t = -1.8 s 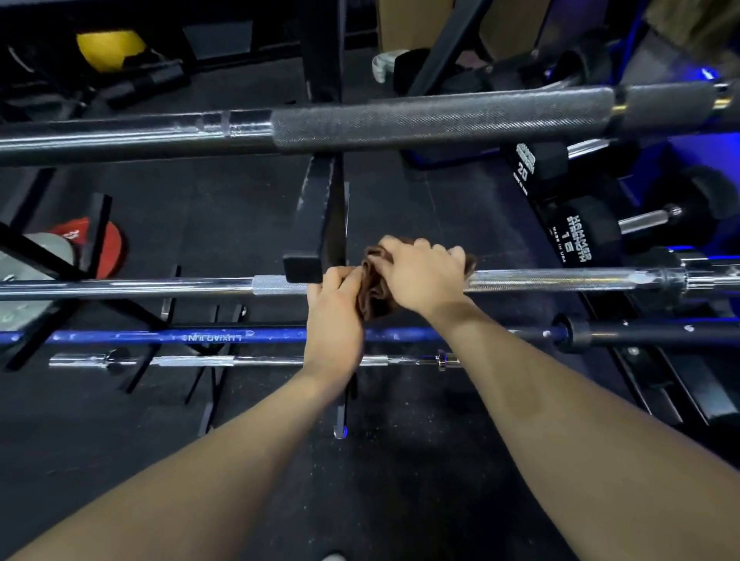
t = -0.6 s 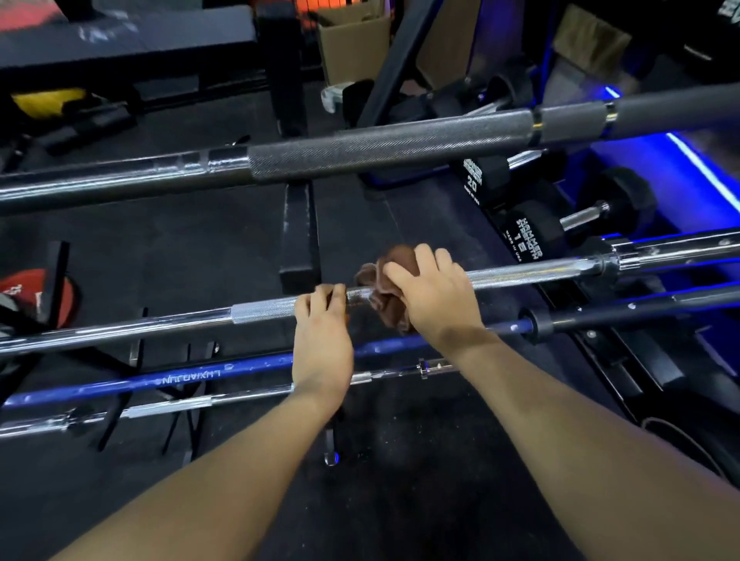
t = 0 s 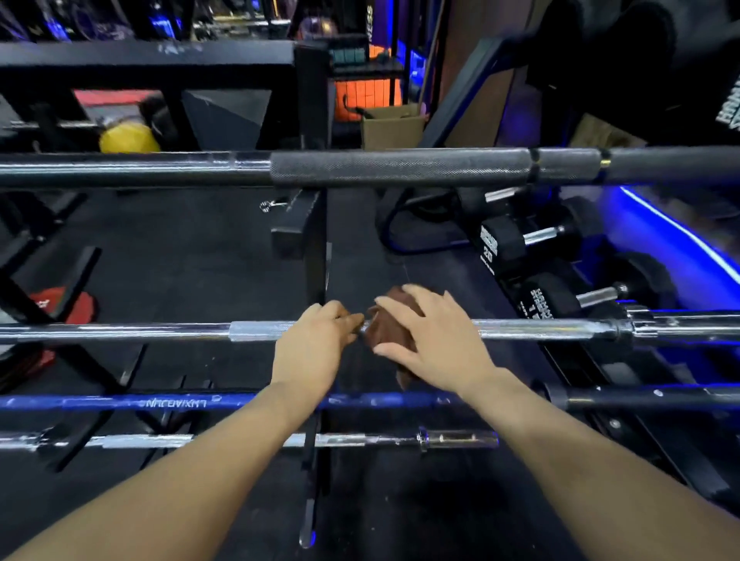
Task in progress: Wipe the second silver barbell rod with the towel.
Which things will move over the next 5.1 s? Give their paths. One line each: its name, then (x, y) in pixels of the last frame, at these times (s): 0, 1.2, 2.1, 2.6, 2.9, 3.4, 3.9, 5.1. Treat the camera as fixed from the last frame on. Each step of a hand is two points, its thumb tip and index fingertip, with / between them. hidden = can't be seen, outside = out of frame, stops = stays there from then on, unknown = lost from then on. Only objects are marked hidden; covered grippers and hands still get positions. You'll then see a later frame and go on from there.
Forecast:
brown towel: (391, 326) (374, 346) (406, 336) (419, 339) (423, 348) (437, 335) (421, 344) (428, 349)
left hand: (351, 327)/(363, 310) (349, 328)/(348, 320) (347, 327)/(341, 319) (344, 326)/(344, 310) (341, 328)/(348, 318) (407, 320)/(395, 314) (399, 326)/(391, 307) (396, 327)/(392, 322)
right hand: (373, 342)/(383, 302) (366, 309)/(377, 305) (407, 341)/(401, 314) (421, 342)/(418, 315) (403, 292)/(405, 283) (438, 337)/(439, 318) (424, 309)/(432, 306) (407, 297)/(409, 296)

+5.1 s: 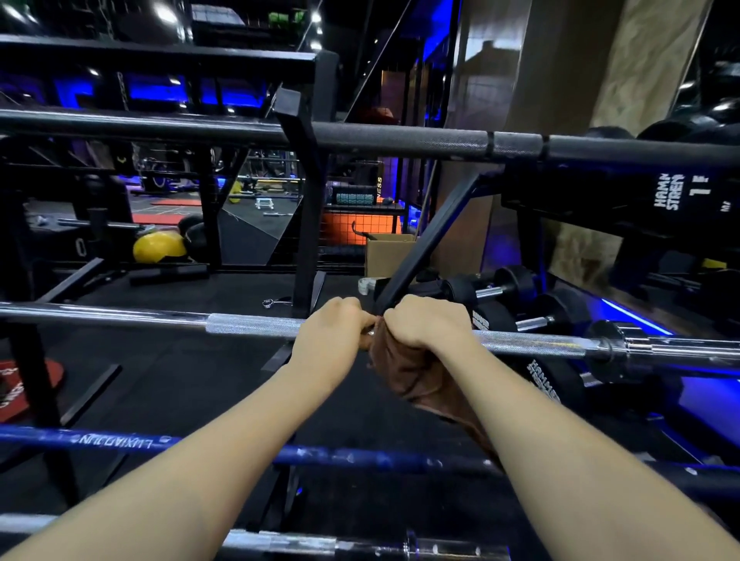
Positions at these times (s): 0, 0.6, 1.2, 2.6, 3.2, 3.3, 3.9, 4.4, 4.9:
brown towel: (414, 370) (409, 356) (412, 355) (478, 357) (480, 368) (484, 366) (502, 367) (517, 362) (546, 384)
left hand: (379, 329)/(376, 329) (374, 335)/(371, 323) (376, 330)/(367, 325) (447, 333)/(438, 333) (449, 329)/(439, 334) (449, 331)/(438, 333) (445, 335)/(431, 339) (444, 334)/(431, 338) (493, 341)/(478, 337)
right hand: (392, 305)/(395, 315) (418, 329)/(430, 336) (417, 335)/(427, 331) (481, 338)/(495, 333) (473, 309)/(471, 317) (468, 306)/(467, 314) (512, 320)/(508, 337) (534, 326)/(528, 341) (526, 313)/(539, 331)

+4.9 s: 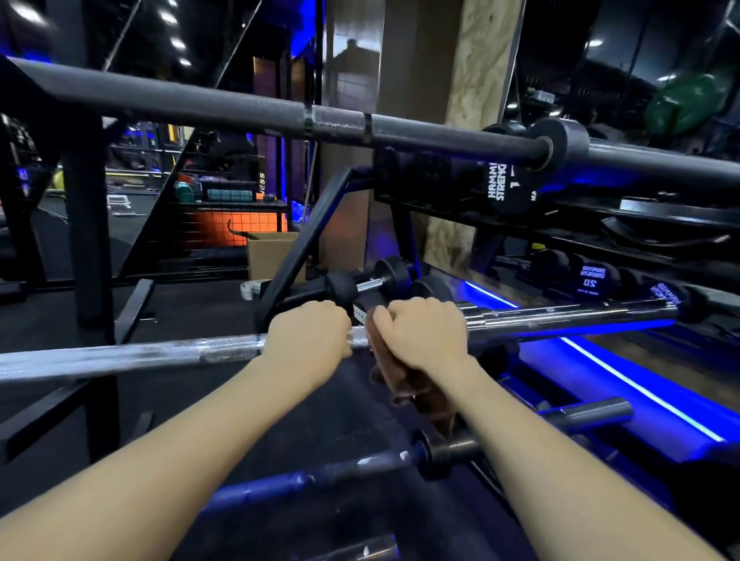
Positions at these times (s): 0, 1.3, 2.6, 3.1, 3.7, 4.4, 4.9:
brown towel: (405, 372) (385, 344) (421, 334) (450, 408) (436, 301) (392, 346) (401, 350)
right hand: (381, 304)/(397, 321) (392, 330)/(397, 326) (424, 315)/(440, 340) (466, 305)/(465, 314) (477, 213)/(486, 211) (385, 340)/(391, 327) (384, 289)/(389, 292)

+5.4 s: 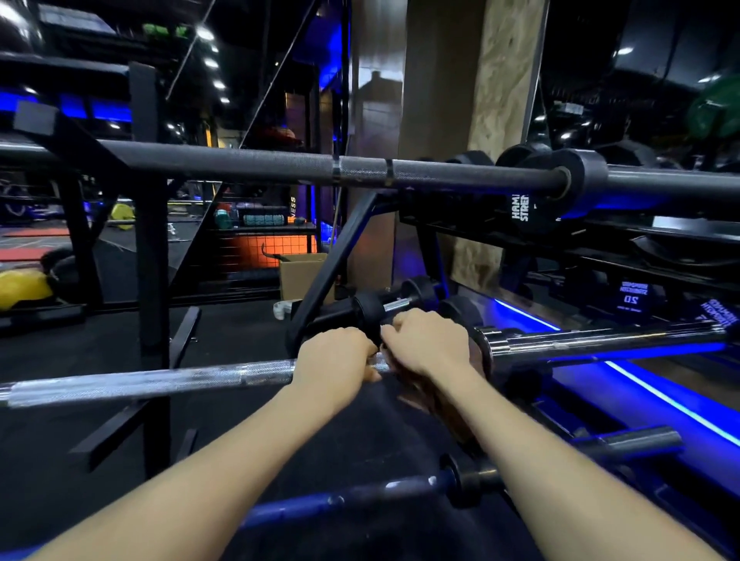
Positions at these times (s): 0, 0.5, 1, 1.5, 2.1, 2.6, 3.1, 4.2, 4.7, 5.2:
brown towel: (425, 384) (415, 366) (413, 349) (351, 375) (400, 385) (417, 386) (424, 362) (480, 352) (523, 352) (536, 353)
left hand: (379, 362)/(366, 357) (376, 362)/(366, 354) (378, 362)/(363, 355) (336, 366)/(324, 358) (340, 368)/(332, 349) (340, 369)/(333, 347) (335, 370)/(328, 353) (440, 344)/(437, 345) (493, 339)/(477, 320) (507, 350)/(486, 340)
right hand: (390, 326)/(398, 331) (408, 334)/(417, 335) (413, 354)/(415, 336) (332, 343)/(338, 335) (390, 356)/(390, 341) (406, 363)/(407, 340) (433, 387)/(434, 343) (472, 313)/(476, 314) (525, 325)/(506, 321) (547, 320)/(520, 329)

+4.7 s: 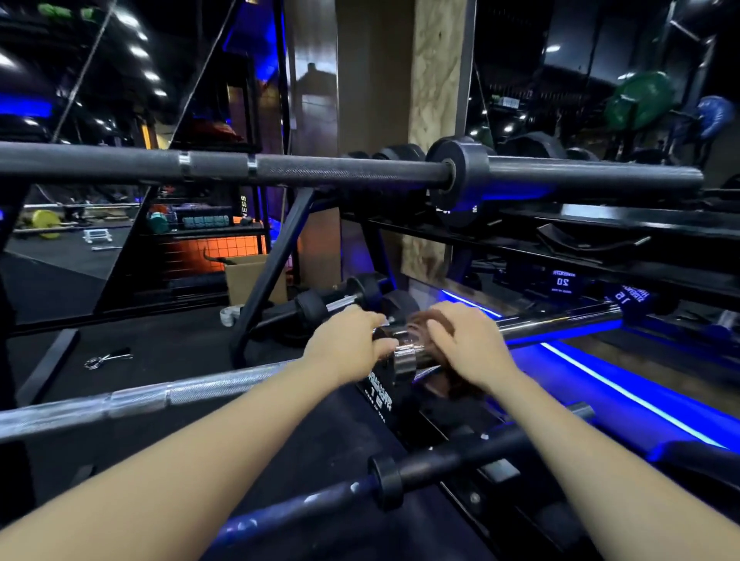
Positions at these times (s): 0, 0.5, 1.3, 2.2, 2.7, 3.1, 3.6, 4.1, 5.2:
brown towel: (430, 347) (444, 347) (502, 333) (488, 322) (562, 314) (582, 334) (542, 320) (480, 343) (548, 325)
left hand: (396, 337)/(386, 318) (411, 347)/(390, 339) (459, 340)/(444, 319) (463, 339)/(448, 327) (513, 338)/(491, 322) (512, 340)/(493, 322) (496, 345)/(483, 320) (407, 349)/(399, 326) (502, 326)/(502, 307)
right hand: (429, 320)/(416, 316) (450, 313)/(432, 323) (509, 304)/(502, 309) (469, 320)/(465, 313) (549, 309)/(560, 302) (586, 304)/(590, 322) (518, 313)/(527, 306) (420, 320)/(417, 317) (541, 321)/(545, 308)

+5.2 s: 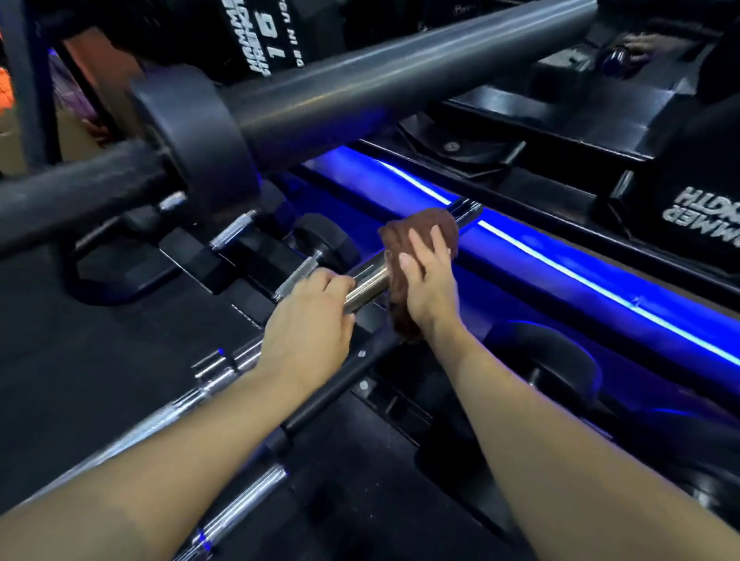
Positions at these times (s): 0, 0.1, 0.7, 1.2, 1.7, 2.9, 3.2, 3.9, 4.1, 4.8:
brown towel: (412, 254) (423, 250) (396, 287) (358, 377) (390, 433) (299, 350) (328, 318) (407, 270) (432, 258) (397, 285)
left hand: (355, 304)/(355, 269) (368, 291)/(367, 257) (341, 303)/(344, 275) (300, 340)/(311, 317) (346, 373)/(347, 392) (250, 408)/(219, 351) (249, 412)/(218, 352) (363, 329)/(345, 279) (351, 318)/(343, 276) (349, 327)/(338, 288)
right hand: (405, 254)/(409, 229) (421, 241)/(428, 217) (398, 273)/(412, 245) (335, 367)/(340, 328) (391, 396)/(387, 383) (276, 365)/(278, 334) (307, 342)/(287, 310) (406, 263)/(395, 233) (435, 245)/(429, 214) (401, 274)/(404, 241)

